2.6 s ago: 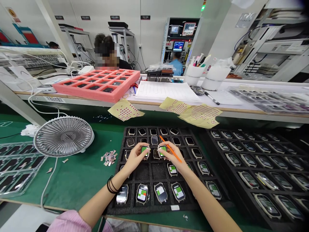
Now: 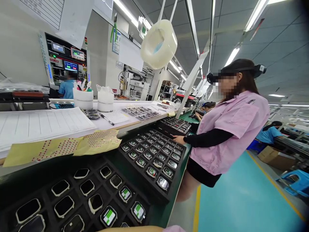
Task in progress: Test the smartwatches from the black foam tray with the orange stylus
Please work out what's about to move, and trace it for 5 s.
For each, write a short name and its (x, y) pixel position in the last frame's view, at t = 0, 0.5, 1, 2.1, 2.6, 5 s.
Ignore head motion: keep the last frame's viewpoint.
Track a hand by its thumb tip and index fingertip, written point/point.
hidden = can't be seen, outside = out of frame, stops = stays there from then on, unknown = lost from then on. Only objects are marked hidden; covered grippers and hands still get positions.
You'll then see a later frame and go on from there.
orange stylus: hidden hidden (69, 231) outside outside (126, 230)

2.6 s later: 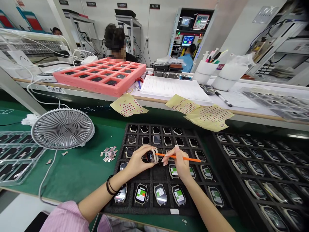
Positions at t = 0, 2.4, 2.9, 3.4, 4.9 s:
orange stylus: (179, 157) (211, 185) (220, 210) (226, 229) (211, 185)
silver smartwatch: (152, 156) (141, 168) stops
silver smartwatch: (156, 155) (159, 175) stops
right hand: (176, 147)/(165, 158) (203, 172)/(189, 171) (210, 195)/(192, 190) (214, 218)/(194, 205) (200, 176)/(188, 175)

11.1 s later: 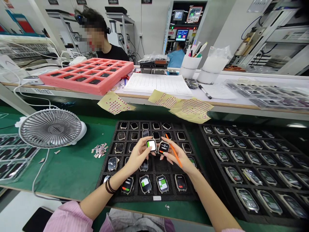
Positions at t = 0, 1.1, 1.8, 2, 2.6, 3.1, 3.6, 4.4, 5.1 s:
silver smartwatch: (151, 146) (149, 150) (154, 147) (153, 147) (151, 147) (151, 147) (151, 147) (150, 148) (157, 155)
left hand: (153, 146)/(152, 138) (153, 146)/(152, 146) (156, 152)/(156, 140) (156, 150)/(155, 140) (155, 149)/(154, 140) (154, 148)/(154, 140) (156, 151)/(154, 140) (153, 146)/(153, 141) (157, 159)/(163, 148)

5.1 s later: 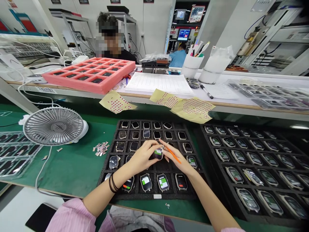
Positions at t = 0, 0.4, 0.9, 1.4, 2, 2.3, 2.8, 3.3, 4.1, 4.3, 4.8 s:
orange stylus: (170, 151) (170, 154) (172, 155) (171, 153) (191, 156) (190, 157) (190, 160) (187, 161) (199, 162) stops
silver smartwatch: (158, 154) (158, 155) (158, 157) (157, 157) (157, 155) (157, 155) (158, 158) (158, 158) (160, 163) stops
silver smartwatch: (163, 151) (162, 151) (163, 155) (162, 154) (161, 153) (161, 153) (162, 156) (162, 156) (178, 162) (176, 164) (176, 164)
silver smartwatch: (108, 179) (108, 179) (108, 179) (108, 179) (108, 179) (108, 179) (108, 179) (108, 179) (108, 179) (109, 180) (112, 184)
left hand: (158, 158)/(163, 147) (155, 157)/(163, 147) (158, 159)/(164, 148) (160, 160)/(163, 147) (160, 160)/(161, 146) (158, 160)/(161, 147) (160, 161)/(163, 149) (159, 161)/(162, 150) (179, 172)/(171, 152) (134, 166)/(131, 164) (113, 189)/(114, 175)
right hand: (163, 151)/(158, 139) (161, 156)/(157, 140) (163, 158)/(156, 145) (164, 153)/(158, 140) (187, 147)/(174, 158) (185, 147)/(172, 158) (184, 149)/(172, 162) (179, 150)/(168, 163) (196, 158)/(191, 156) (194, 156)/(188, 154) (191, 155)/(185, 153)

